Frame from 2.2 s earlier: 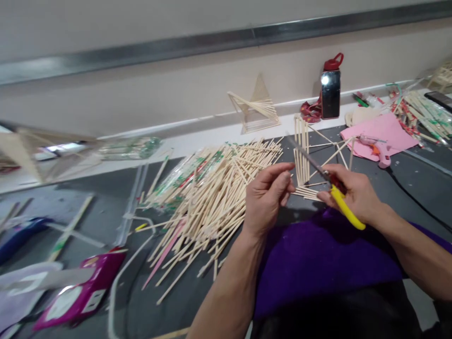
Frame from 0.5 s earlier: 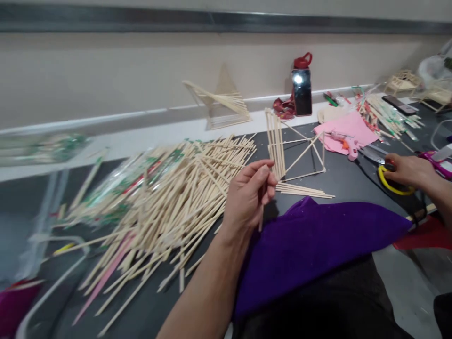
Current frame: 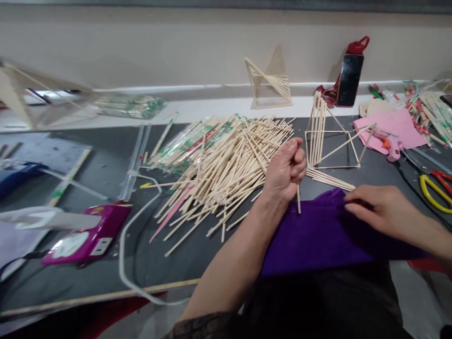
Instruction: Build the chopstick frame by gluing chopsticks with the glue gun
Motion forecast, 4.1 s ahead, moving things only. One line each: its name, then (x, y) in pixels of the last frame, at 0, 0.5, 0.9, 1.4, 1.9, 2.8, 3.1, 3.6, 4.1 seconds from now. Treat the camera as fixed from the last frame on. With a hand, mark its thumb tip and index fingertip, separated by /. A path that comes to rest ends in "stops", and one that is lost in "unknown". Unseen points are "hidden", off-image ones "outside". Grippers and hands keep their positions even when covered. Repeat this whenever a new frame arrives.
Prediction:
single wooden chopstick: (298, 185) (292, 178) (302, 176) (304, 173) (305, 174) (302, 175) (310, 173) (309, 166) (311, 161)
left hand: (298, 135)/(301, 143) (276, 121)/(292, 144) (283, 135)/(297, 140) (297, 137)/(301, 141) (299, 142)/(298, 141) (287, 151)/(287, 140) (296, 155)/(301, 144) (292, 149)/(290, 135) (317, 159)/(313, 158)
right hand: (349, 207)/(345, 207) (295, 194)/(300, 197) (301, 190)/(304, 196) (304, 188)/(307, 195) (305, 187)/(308, 193) (307, 187)/(310, 195) (309, 180)/(314, 187) (309, 176)/(312, 183) (309, 172)/(313, 182)

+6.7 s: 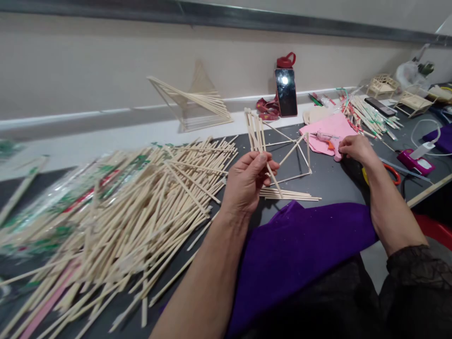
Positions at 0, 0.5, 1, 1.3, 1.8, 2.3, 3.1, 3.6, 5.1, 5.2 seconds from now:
pink hot glue gun: (330, 142) (330, 141) (343, 122) (348, 107) (307, 90) (296, 101) (291, 106) stops
right hand: (341, 151)/(339, 151) (336, 150)/(339, 148) (346, 135)/(344, 140) (348, 129)/(347, 128) (307, 101)/(306, 105) (294, 112)/(297, 113) (287, 116)/(292, 118) (286, 115)/(293, 118) (284, 115)/(295, 120) (285, 116)/(296, 120)

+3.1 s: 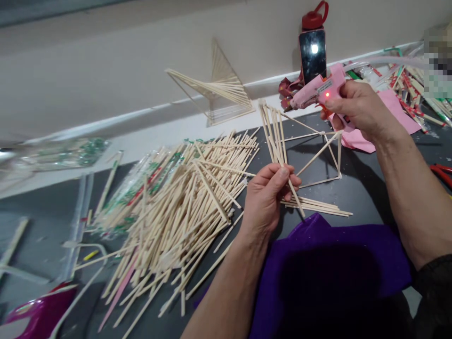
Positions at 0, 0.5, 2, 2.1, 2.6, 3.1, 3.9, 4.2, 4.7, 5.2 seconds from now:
left hand: (293, 167)/(291, 173) (294, 168)/(292, 173) (297, 169)/(294, 174) (297, 169)/(294, 174) (298, 169)/(295, 176) (299, 170)/(296, 175) stops

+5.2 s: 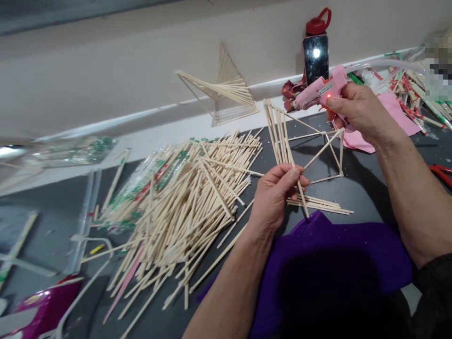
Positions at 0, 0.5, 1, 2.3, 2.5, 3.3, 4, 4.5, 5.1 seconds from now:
single wooden chopstick: (299, 184) (300, 184) (300, 184) (300, 184) (302, 183) (307, 182) (309, 185) (308, 179) (321, 141)
pink hot glue gun: (324, 91) (323, 92) (324, 92) (360, 65) (427, 39) (398, 133) (396, 144) stops
left hand: (305, 169)/(301, 175) (306, 168)/(302, 174) (306, 169)/(303, 174) (307, 169)/(304, 175) (309, 169)/(304, 174) (314, 173)/(311, 176) (320, 180)/(316, 180) (315, 172)/(313, 171) (285, 105)/(272, 93)
right hand: (319, 100)/(329, 106) (315, 102)/(331, 106) (319, 102)/(331, 107) (351, 75)/(361, 84) (429, 45)/(418, 61) (391, 135)/(397, 137) (363, 169)/(357, 172) (314, 200)/(310, 199) (327, 158)/(313, 140)

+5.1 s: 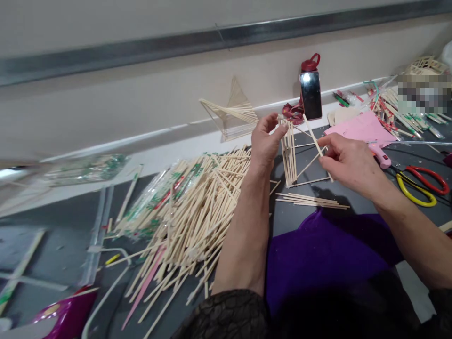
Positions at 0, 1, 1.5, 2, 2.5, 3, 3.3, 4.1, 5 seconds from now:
single wooden chopstick: (318, 148) (316, 154) (314, 157) (312, 158) stops
partly built chopstick frame: (304, 153) (309, 164) stops
left hand: (288, 123)/(278, 115) (293, 138)/(295, 134) stops
right hand: (323, 160)/(312, 148) (325, 164)/(316, 163) (325, 165)/(317, 168) (324, 165)/(317, 170) (322, 165)/(315, 169) stops

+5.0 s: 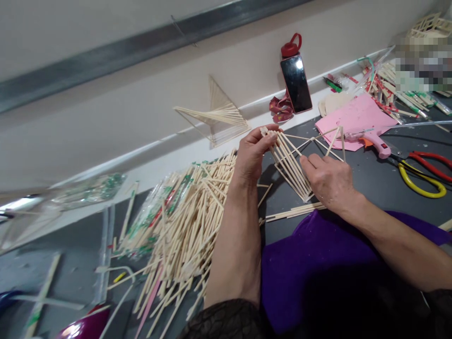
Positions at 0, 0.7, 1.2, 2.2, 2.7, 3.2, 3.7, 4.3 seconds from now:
right hand: (310, 166)/(305, 165) (310, 167)/(305, 168) (311, 167)/(305, 166) (318, 185)/(321, 188) (314, 187)/(316, 189) (314, 188)/(317, 191) stops

